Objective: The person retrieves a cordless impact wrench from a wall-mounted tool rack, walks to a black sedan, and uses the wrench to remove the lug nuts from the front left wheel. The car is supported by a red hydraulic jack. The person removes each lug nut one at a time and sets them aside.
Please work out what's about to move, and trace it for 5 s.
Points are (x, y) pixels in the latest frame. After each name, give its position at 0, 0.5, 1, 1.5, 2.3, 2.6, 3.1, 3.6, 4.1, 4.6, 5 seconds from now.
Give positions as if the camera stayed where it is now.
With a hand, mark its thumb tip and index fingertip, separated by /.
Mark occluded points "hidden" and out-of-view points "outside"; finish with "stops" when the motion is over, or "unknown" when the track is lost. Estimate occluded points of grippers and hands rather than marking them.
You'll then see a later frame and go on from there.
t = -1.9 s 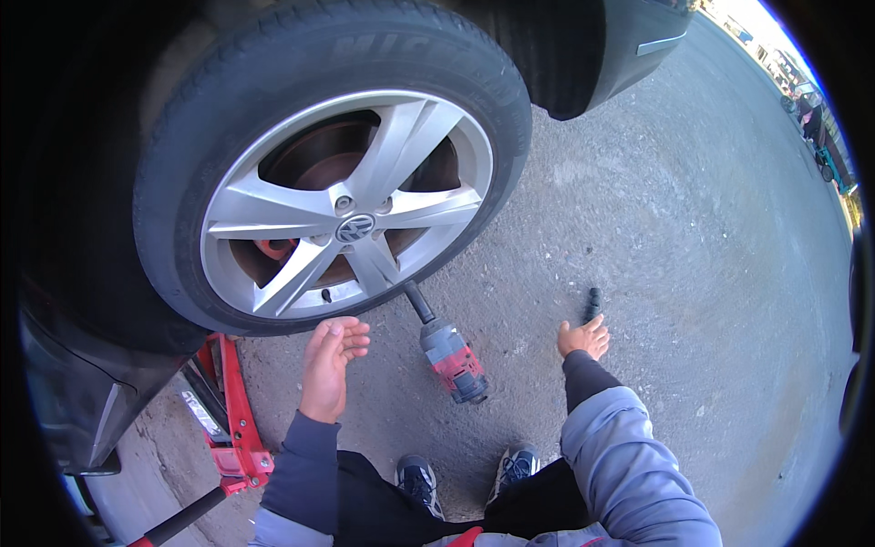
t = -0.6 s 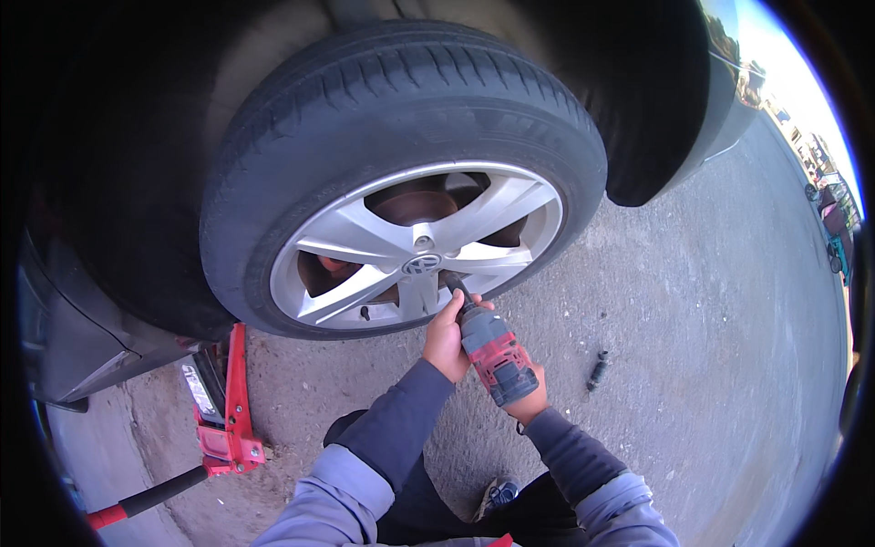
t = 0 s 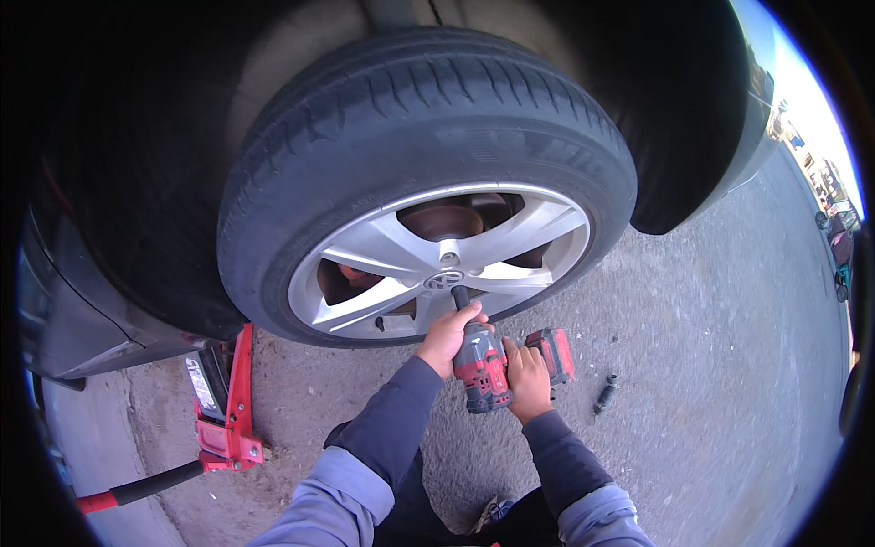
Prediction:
red and grey cordless impact wrench: (483, 365) (479, 361) (488, 364) (492, 388) (496, 369) (483, 357) (476, 351) stops
dark metal lug bolts: hidden hidden hidden hidden (445, 325) (444, 316) (437, 296) (433, 289) stops
left hand: (472, 302)/(483, 316) (478, 305)/(482, 319) (479, 311)/(486, 321) (471, 321)/(486, 344) (441, 308)/(457, 309) (449, 286)/(471, 295) (421, 275)/(459, 276) (416, 271)/(457, 268) stops
right hand: (504, 371)/(508, 339) (498, 368)/(501, 348) (512, 369)/(510, 346) (508, 395)/(513, 363) (510, 370)/(514, 341) (481, 368)/(489, 343) (479, 364)/(491, 346) (477, 364)/(486, 344) (480, 363)/(490, 343) (480, 364)/(490, 344) (461, 370)/(471, 344)

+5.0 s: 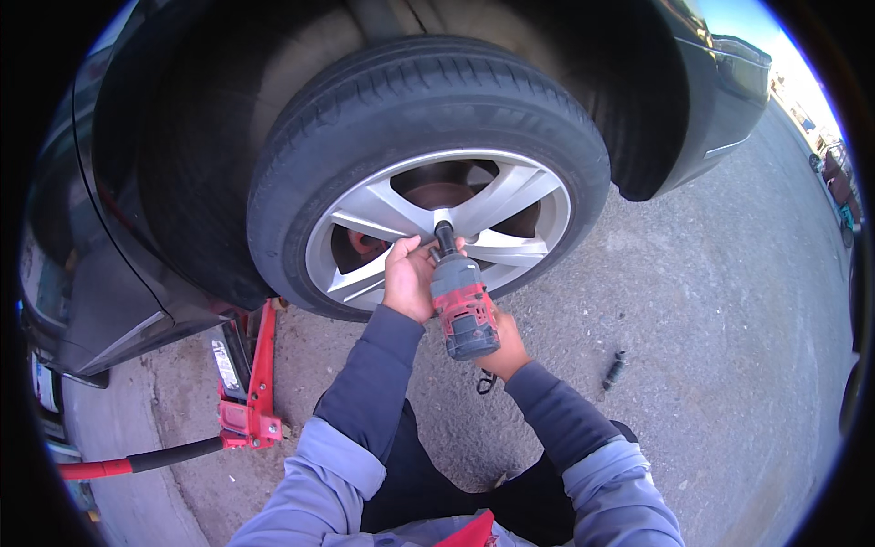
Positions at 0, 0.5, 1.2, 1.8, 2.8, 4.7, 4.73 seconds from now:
red and grey cordless impact wrench: (462, 306) (464, 307) (464, 310) (471, 311) (473, 308) (454, 330) (455, 331)
left hand: (415, 238)/(453, 238) (417, 239)/(453, 239) (420, 240)/(454, 240) (426, 240)/(455, 239) (439, 240)/(460, 243) (428, 255)/(447, 263) (428, 255)/(447, 261)
right hand: (462, 333)/(471, 309) (475, 325)/(483, 305) (482, 327)/(489, 309) (478, 325)/(487, 307) (481, 327)/(487, 310) (484, 329)/(474, 289) (480, 332)/(473, 293)

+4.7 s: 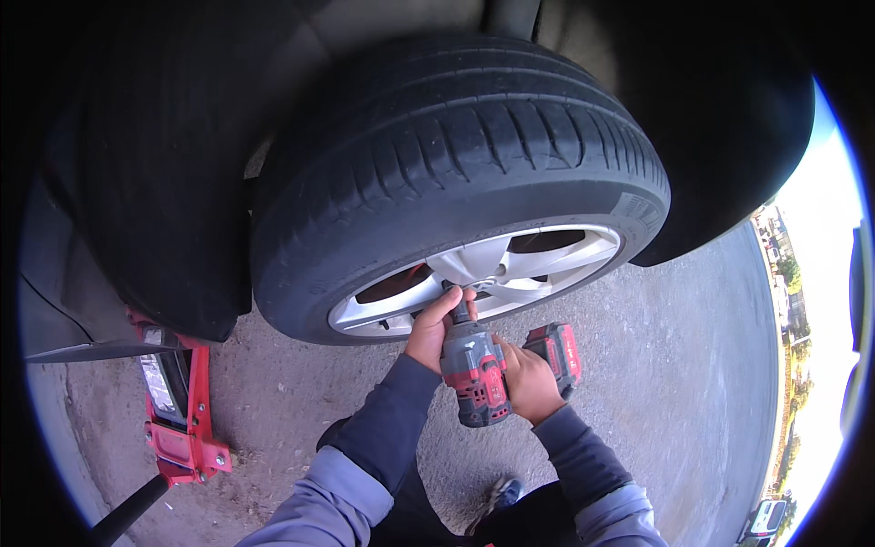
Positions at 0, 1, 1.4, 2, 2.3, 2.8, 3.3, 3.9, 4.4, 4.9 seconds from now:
red and grey cordless impact wrench: (476, 372) (449, 355) (448, 354) (451, 354) (447, 356) (466, 385) (507, 368) (507, 347) (504, 344) (501, 341)
dark metal lug bolts: hidden (422, 311) hidden hidden hidden (427, 309) (441, 319) (454, 326) (457, 325) (472, 323)
left hand: (454, 287)/(471, 296) (411, 286)/(442, 295) (438, 291)/(451, 294) (450, 310)/(454, 301) (445, 306)/(452, 299) (422, 280)/(442, 284) (444, 297)/(442, 293) (455, 297)/(459, 308) (459, 299)/(462, 304) (475, 299)/(481, 304)
right hand: (498, 373)/(495, 334) (464, 380)/(469, 333) (462, 376)/(469, 334) (465, 372)/(473, 337) (470, 369)/(475, 335) (499, 395)/(505, 344) (524, 389)/(540, 332) (512, 365)/(537, 315) (506, 358)/(535, 309) (505, 362)/(512, 324)

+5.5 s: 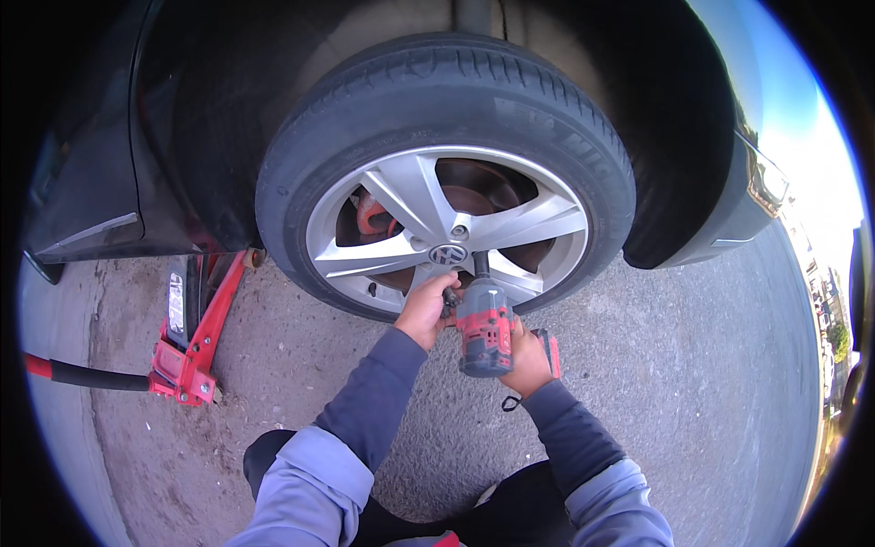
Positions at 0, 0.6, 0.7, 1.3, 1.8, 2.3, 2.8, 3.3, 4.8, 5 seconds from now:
dark metal lug bolts: (450, 297) (454, 295) (455, 293) (459, 283) (461, 281) (462, 278) (463, 277) hidden (459, 275) (462, 278)
left hand: (450, 273)/(456, 283) (459, 268)/(466, 276) (472, 268)/(476, 278) (491, 282)/(490, 286) (475, 282)/(486, 287) (488, 281)/(490, 284) (487, 281)/(487, 283) (492, 283)/(489, 283) (484, 282)/(488, 279) (484, 285)/(491, 281)
right hand: (486, 352)/(502, 313) (484, 353)/(498, 316) (483, 354)/(499, 316) (485, 353)/(503, 313) (503, 343)/(512, 307) (492, 350)/(502, 315) (492, 351)/(506, 316) (479, 355)/(492, 321) (489, 353)/(501, 309) (499, 354)/(512, 303)

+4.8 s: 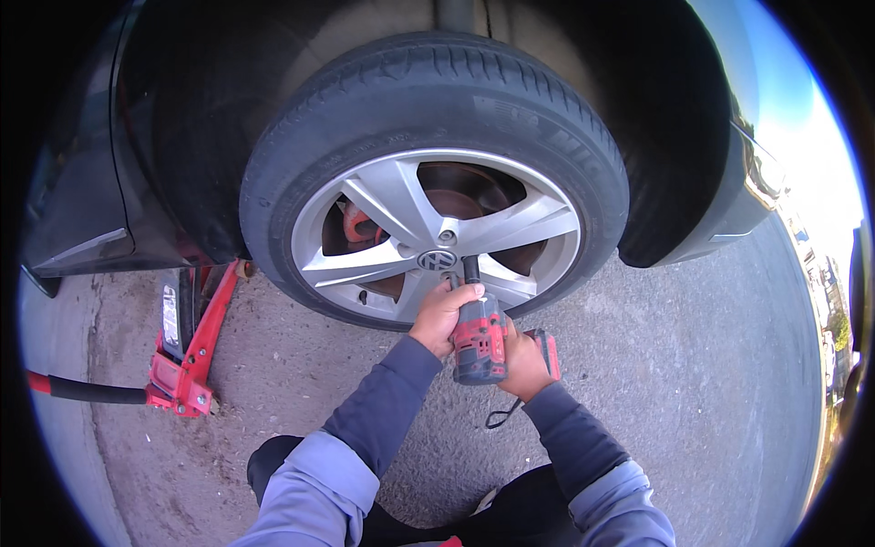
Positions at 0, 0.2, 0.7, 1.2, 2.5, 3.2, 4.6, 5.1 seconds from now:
red and grey cordless impact wrench: (480, 336) (481, 339) (481, 369) (464, 363) (416, 348) stops
dark metal lug bolts: (450, 280) (452, 283) (451, 299) (423, 316) hidden hidden hidden hidden
left hand: (476, 287)/(479, 284) (475, 290)/(482, 285) (453, 264)/(467, 279) (419, 278)/(433, 296) (436, 326)/(403, 291) stops
right hand: (483, 358)/(494, 313) (494, 360)/(505, 307) (492, 397)/(509, 334) (480, 390)/(492, 329) (402, 365)/(426, 330) (396, 362)/(416, 336) stops

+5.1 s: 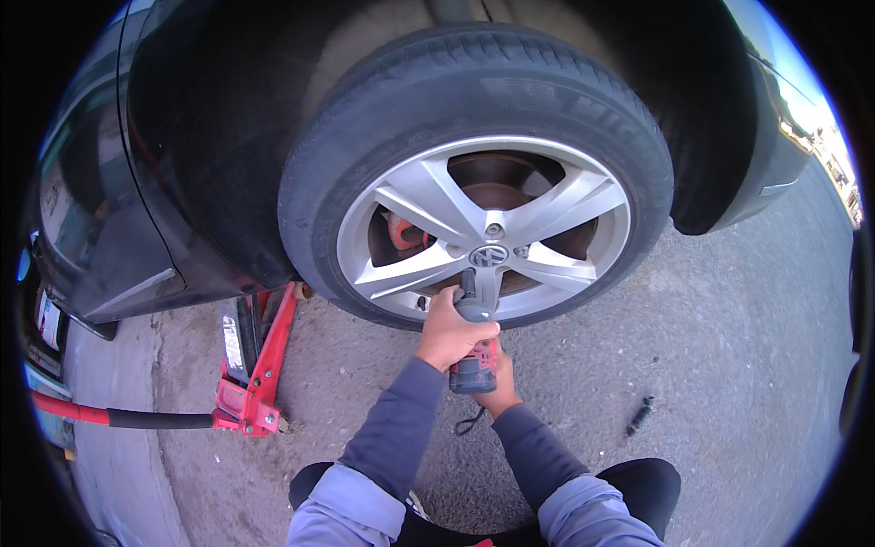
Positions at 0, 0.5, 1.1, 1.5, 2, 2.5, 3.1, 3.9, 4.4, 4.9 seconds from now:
red and grey cordless impact wrench: (473, 349) (471, 348) (477, 348) (473, 348) (472, 349) (473, 349) (473, 349) (472, 349) (475, 363) (535, 369)
left hand: (492, 325)/(460, 291) (482, 324)/(471, 292) (491, 325)/(454, 289) (484, 325)/(471, 294) (489, 321)/(462, 292) (486, 323)/(463, 291) (479, 323)/(470, 293) (475, 324)/(471, 294) (484, 340)/(474, 316) (501, 264)/(508, 279)
right hand: (458, 368)/(475, 340) (478, 366)/(492, 329) (456, 366)/(475, 335) (476, 369)/(489, 327) (464, 370)/(479, 333) (466, 369)/(481, 332) (484, 367)/(493, 327) (488, 365)/(495, 328) (478, 389)/(505, 333) (516, 392)/(563, 344)

